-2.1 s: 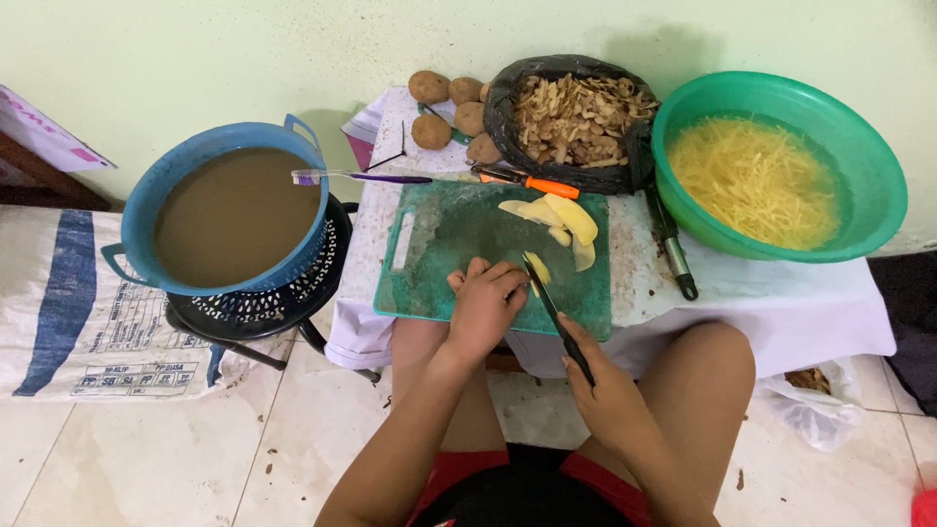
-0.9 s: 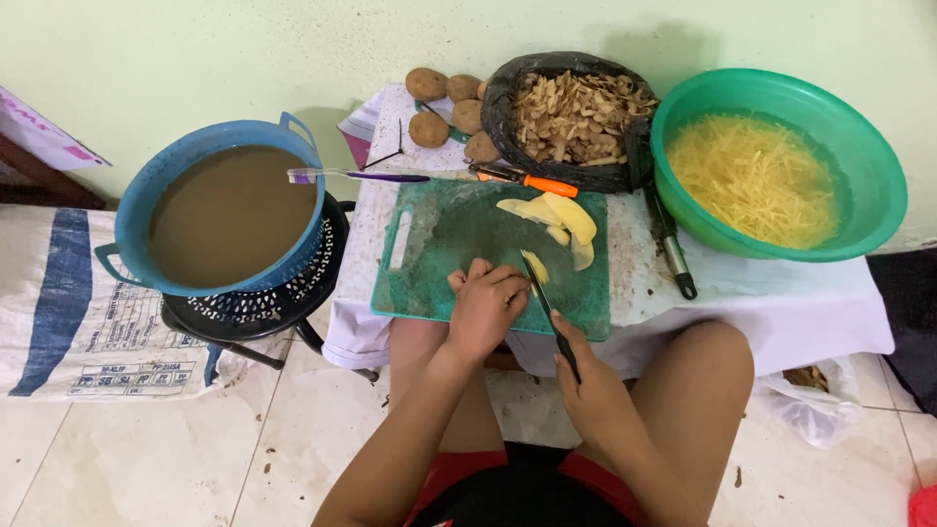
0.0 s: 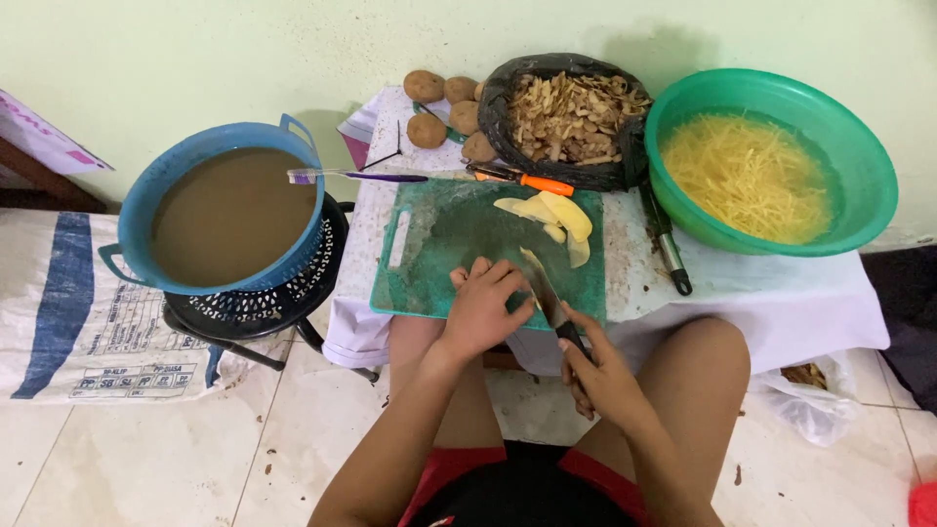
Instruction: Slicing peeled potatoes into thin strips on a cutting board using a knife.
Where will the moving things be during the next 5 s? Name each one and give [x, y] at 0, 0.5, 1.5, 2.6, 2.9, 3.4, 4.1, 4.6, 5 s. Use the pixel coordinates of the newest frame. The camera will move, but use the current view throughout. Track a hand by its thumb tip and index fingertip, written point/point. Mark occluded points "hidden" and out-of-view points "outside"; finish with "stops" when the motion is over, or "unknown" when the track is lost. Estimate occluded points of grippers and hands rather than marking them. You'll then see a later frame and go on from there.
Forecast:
black-handled kitchen knife: [558, 312] [562, 288] [573, 321] [748, 209] [794, 198] [774, 205] [732, 217] [655, 266] [567, 305]
left hand: [537, 298]/[528, 293] [530, 290]/[528, 268] [527, 293]/[531, 268] [521, 287]/[514, 256] [522, 288]/[513, 258] [521, 287]/[515, 260] [558, 229]/[570, 213] [550, 242]/[548, 239] [513, 267]/[513, 275]
right hand: [567, 343]/[564, 306] [571, 312]/[569, 276] [585, 346]/[579, 309] [752, 201]/[742, 198] [805, 206]/[801, 204] [784, 216]/[780, 211] [741, 247]/[741, 222] [674, 293]/[670, 271] [582, 328]/[575, 296]

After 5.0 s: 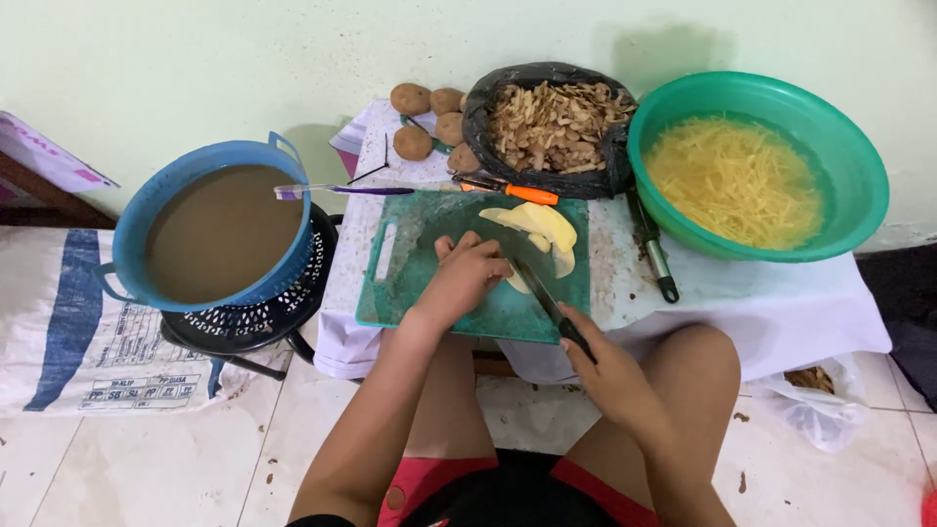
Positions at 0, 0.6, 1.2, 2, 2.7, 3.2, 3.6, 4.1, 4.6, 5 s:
black-handled kitchen knife: [553, 310] [544, 312] [551, 324] [541, 310] [553, 327] [542, 312] [531, 297] [549, 314] [533, 305] [547, 330]
right hand: [568, 333]/[561, 301] [551, 347]/[547, 307] [566, 371]/[559, 328] [552, 347]/[544, 307] [568, 372]/[563, 330] [553, 348]/[545, 308] [545, 324]/[536, 293] [562, 355]/[556, 312] [547, 344]/[538, 305] [559, 378]/[556, 336]

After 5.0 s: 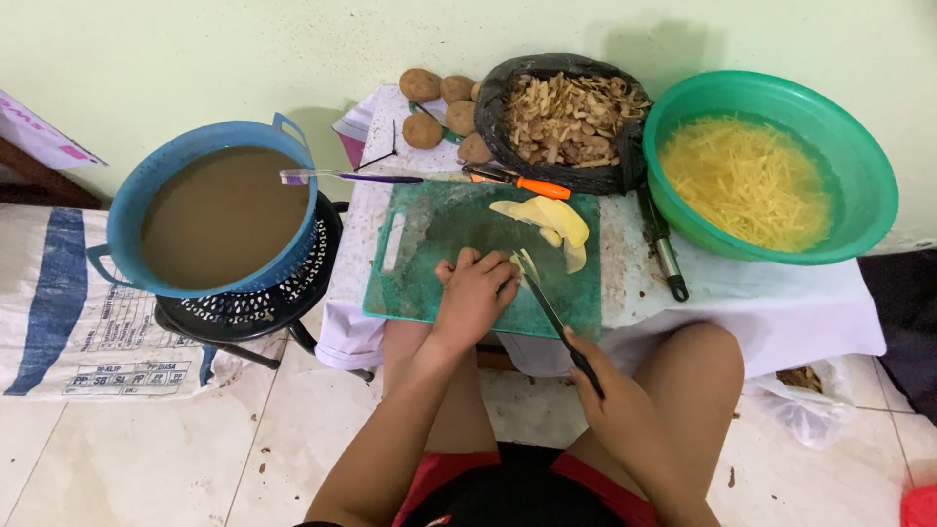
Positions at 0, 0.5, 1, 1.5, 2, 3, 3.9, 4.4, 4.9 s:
black-handled kitchen knife: [561, 328] [555, 309] [538, 292] [562, 322] [551, 312] [551, 313] [563, 318] [541, 305] [562, 329]
left hand: [515, 280]/[516, 270] [514, 281]/[515, 273] [514, 254]/[510, 276] [513, 279]/[515, 272] stops
right hand: [573, 378]/[570, 334] [566, 347]/[558, 306] [555, 319]/[543, 287] [572, 364]/[568, 322] [561, 351]/[556, 310] [561, 352]/[553, 311] [572, 361]/[571, 311] [555, 348]/[564, 334] [574, 370]/[582, 355]

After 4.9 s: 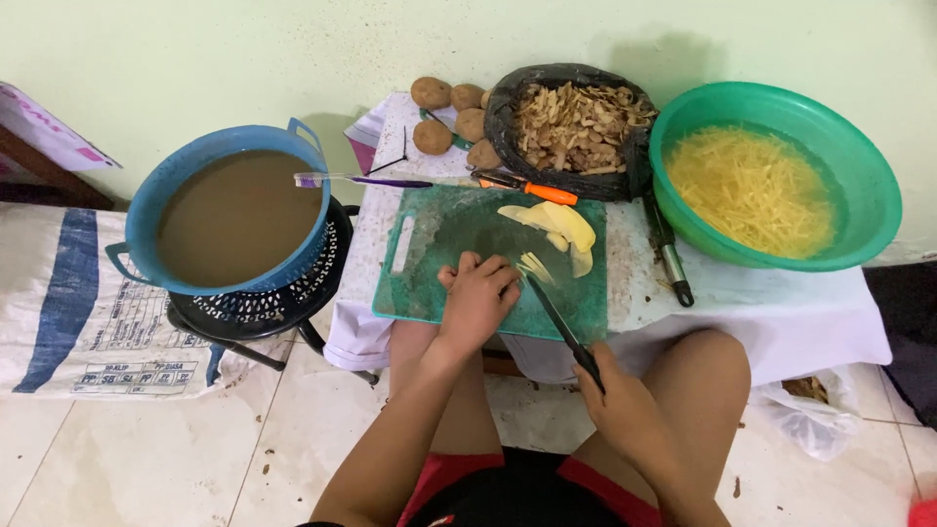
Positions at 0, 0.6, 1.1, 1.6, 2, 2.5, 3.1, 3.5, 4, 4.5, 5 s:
black-handled kitchen knife: [567, 334] [582, 322] [604, 313] [762, 214] [746, 230] [755, 225] [675, 271] [644, 287] [587, 308] [576, 314] [558, 307]
thin potato slice: [534, 269] [534, 271] [567, 260] hidden hidden hidden hidden hidden hidden hidden hidden
left hand: [514, 285]/[518, 277] [515, 288]/[517, 279] [501, 273]/[507, 263] [508, 281]/[511, 270] [509, 283]/[513, 275] [531, 279]/[533, 260] [565, 253]/[568, 231] [573, 236]/[565, 237] [520, 271]/[519, 249] [533, 297]/[531, 274] [533, 300]/[536, 282]
right hand: [579, 375]/[587, 360] [593, 338]/[588, 343] [627, 328]/[611, 331] [771, 222]/[784, 223] [754, 242]/[764, 238] [762, 246]/[775, 239] [679, 292]/[689, 286] [651, 311]/[658, 307] [598, 342]/[597, 323] [585, 350]/[584, 317] [567, 347]/[563, 314]

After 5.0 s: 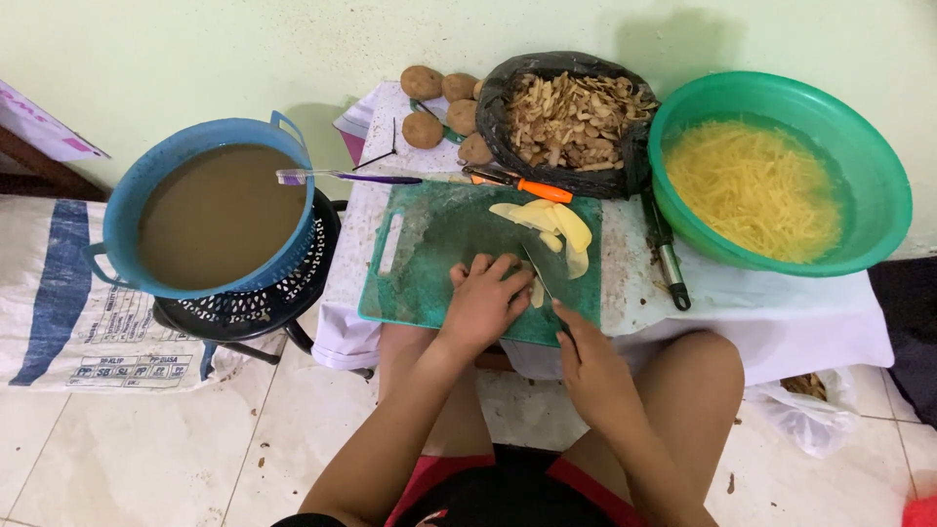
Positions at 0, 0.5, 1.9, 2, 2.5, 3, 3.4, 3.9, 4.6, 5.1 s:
black-handled kitchen knife: [552, 303] [579, 339] [568, 322] [568, 321] [576, 338] [572, 319] [555, 307] [574, 333] [558, 315] [567, 310]
right hand: [561, 343]/[558, 310] [589, 380]/[587, 343] [577, 359]/[572, 323] [576, 358]/[571, 323] [585, 376]/[580, 342] [582, 355]/[576, 322] [562, 345]/[558, 312] [586, 374]/[581, 336] [569, 352]/[564, 319] [576, 347]/[571, 314]

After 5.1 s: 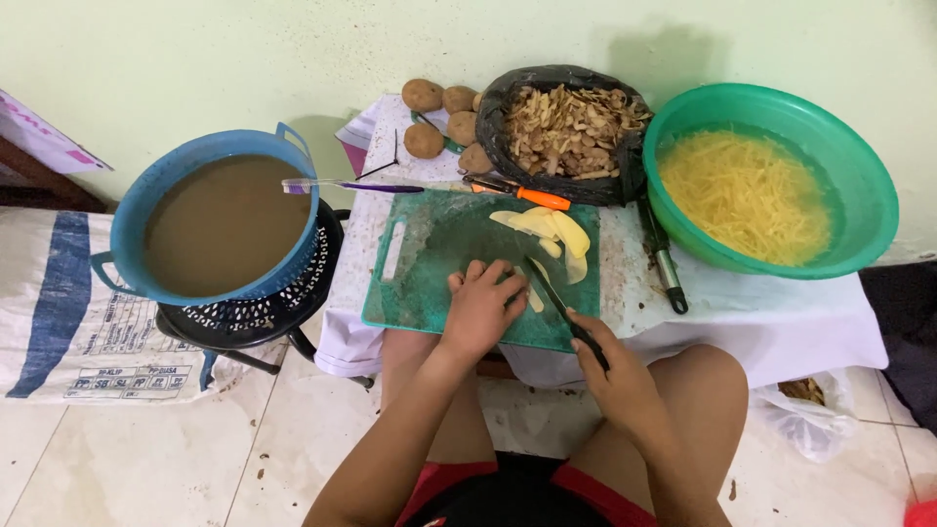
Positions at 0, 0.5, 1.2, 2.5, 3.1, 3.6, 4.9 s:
right hand: [576, 349]/[571, 317] [565, 332]/[555, 302] [580, 366]/[576, 332] [577, 365]/[570, 333] [569, 356]/[563, 324] [563, 354]/[561, 321] [582, 368]/[576, 330]

